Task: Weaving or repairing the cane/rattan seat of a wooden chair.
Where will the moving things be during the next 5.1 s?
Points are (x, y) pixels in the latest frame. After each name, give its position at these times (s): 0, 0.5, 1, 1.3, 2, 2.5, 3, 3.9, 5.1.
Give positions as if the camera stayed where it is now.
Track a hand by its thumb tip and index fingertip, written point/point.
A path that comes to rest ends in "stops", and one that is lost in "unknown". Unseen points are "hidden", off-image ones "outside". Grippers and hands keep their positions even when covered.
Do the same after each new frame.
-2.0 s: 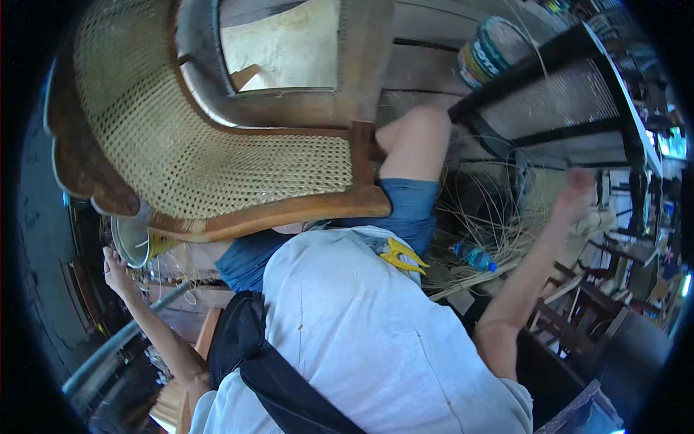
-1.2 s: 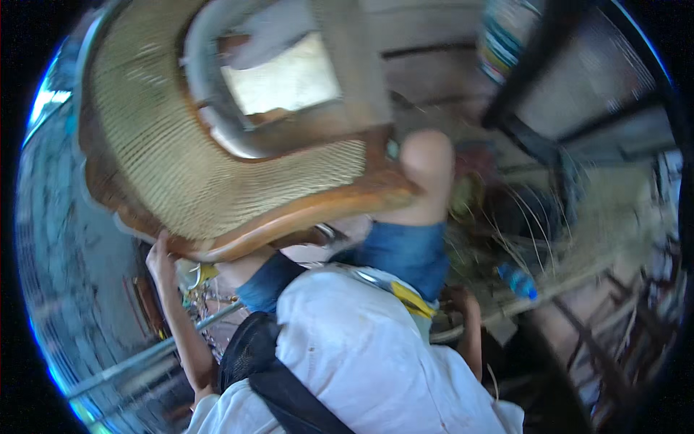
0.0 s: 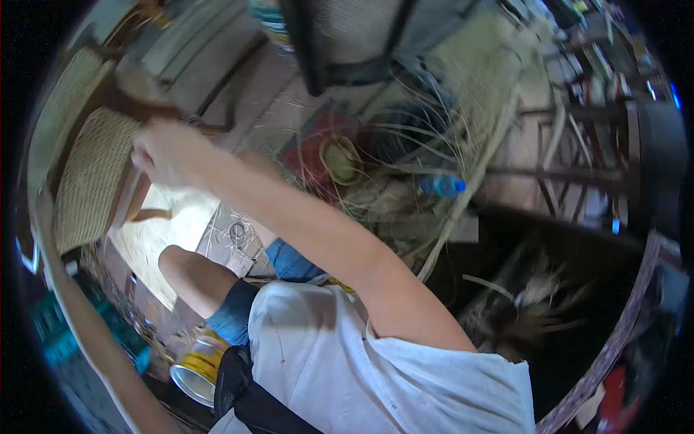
wooden armchair with woven cane back: (103, 163) (101, 147) stops
bundle of pale rattan strands: (490, 136) (490, 136) (490, 136) (490, 136) (490, 136) (502, 189) (505, 195) (503, 190) (525, 176)
small metal blade: hidden (296, 220) (541, 207) (528, 271) hidden hidden hidden hidden hidden
left hand: (91, 139)/(94, 134) (120, 113)/(125, 107) (312, 195)/(320, 179) (212, 222)/(215, 216) (196, 273)/(198, 270) (430, 256)/(424, 244) (430, 244)/(427, 241) (429, 258)/(432, 249) (477, 191)/(477, 191)
right hand: (149, 154)/(156, 155) (294, 226)/(292, 204) (523, 221)/(517, 220) (521, 265)/(519, 270) (415, 270)/(416, 274) (464, 210)/(458, 214) (470, 213)/(461, 209) (464, 214)/(457, 204) (493, 198)/(489, 183)

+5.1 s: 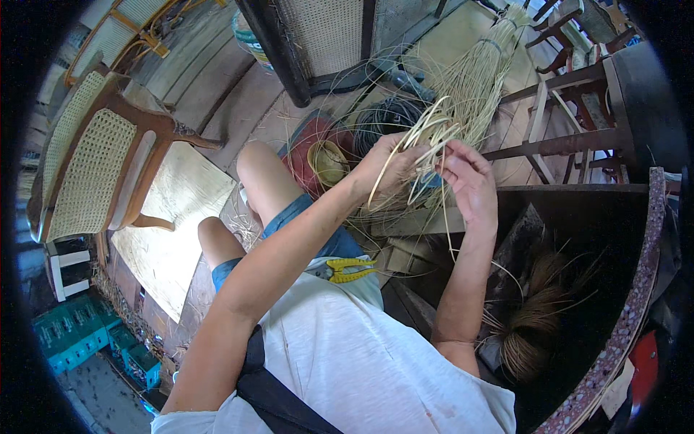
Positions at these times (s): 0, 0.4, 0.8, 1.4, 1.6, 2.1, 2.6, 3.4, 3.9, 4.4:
bundle of pale rattan strands: (464, 109) (464, 111) (454, 115) (417, 146) stops
single long rattan strand: hidden (455, 213) (414, 177) (271, 220) (262, 220) (144, 251) (113, 268) (125, 325) (144, 297) (86, 238)
left hand: (432, 148)/(436, 150) (427, 143)/(430, 145) (399, 148)/(402, 152) (307, 252)/(317, 220) (308, 226)/(314, 210) (118, 272)/(125, 252) (60, 337)/(60, 329) unknown
right hand: (456, 156)/(450, 142) (452, 161)/(451, 151) (439, 175)/(439, 181) (199, 265)/(215, 265) (191, 266)/(206, 261) (195, 288)/(179, 258) (261, 164)/(262, 164) (280, 270)/(275, 269) (142, 269)/(142, 266) (135, 66)/(142, 59)

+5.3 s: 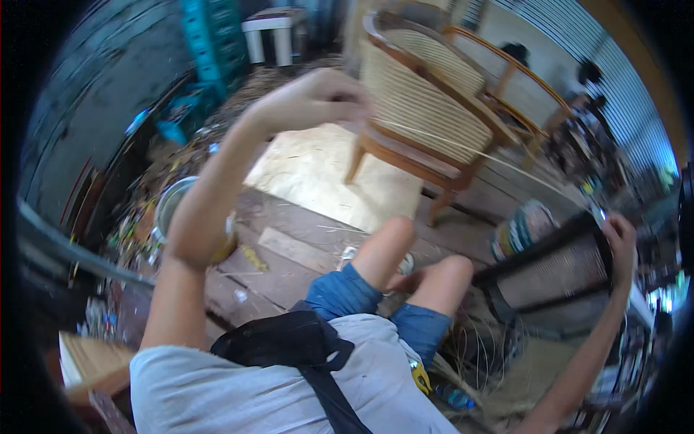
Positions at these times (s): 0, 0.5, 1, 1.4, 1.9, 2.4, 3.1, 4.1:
single long rattan strand: (483, 155) (503, 173) (530, 253) (488, 242) (478, 228) (484, 227) (492, 272) (477, 153)
left hand: (359, 113)/(363, 113) (317, 115)/(321, 109) (478, 228)/(477, 228) (405, 184)/(400, 184) (380, 151)/(374, 149) (396, 138)/(391, 135) (478, 262)/(474, 259) (387, 152)/(387, 158)
right hand: (605, 221)/(605, 227) (633, 251)/(635, 248) (581, 285)/(583, 281) (573, 311)/(573, 312) (574, 324)/(575, 325) (586, 358)/(588, 355) (516, 282)/(506, 276) (514, 305)/(507, 292)

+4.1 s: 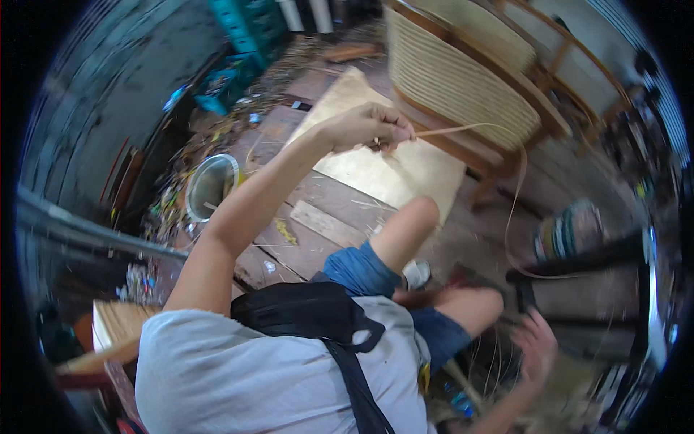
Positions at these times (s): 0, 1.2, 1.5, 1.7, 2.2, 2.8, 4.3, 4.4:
single long rattan strand: (518, 146) (457, 196) (464, 205) (471, 215) (467, 251) (501, 254) (523, 57) (530, 62)
left hand: (406, 138)/(407, 143) (324, 119)/(319, 122) (332, 105)/(335, 110) (323, 101)/(329, 100) (209, 94)/(207, 97) (389, 162)/(411, 153) outside (375, 7)/(371, 7)
right hand: (533, 331)/(532, 310) (590, 331)/(587, 322) (567, 325)/(563, 323) (544, 329)/(543, 325) (573, 314)/(575, 313) (403, 192)/(400, 188) (581, 211)/(592, 204) (568, 212)/(580, 204)

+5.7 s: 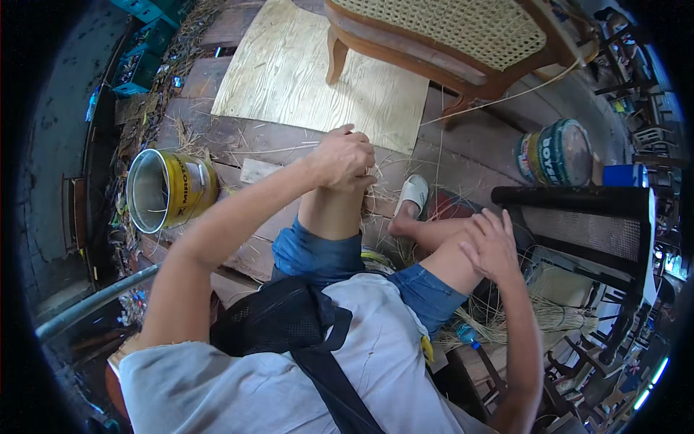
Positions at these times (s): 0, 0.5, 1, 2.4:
left hand: (370, 178)/(361, 165) (369, 175)/(366, 165) (399, 263)/(395, 259) unknown
right hand: (466, 244)/(472, 227) (462, 222)/(462, 208) (432, 347)/(446, 326) outside

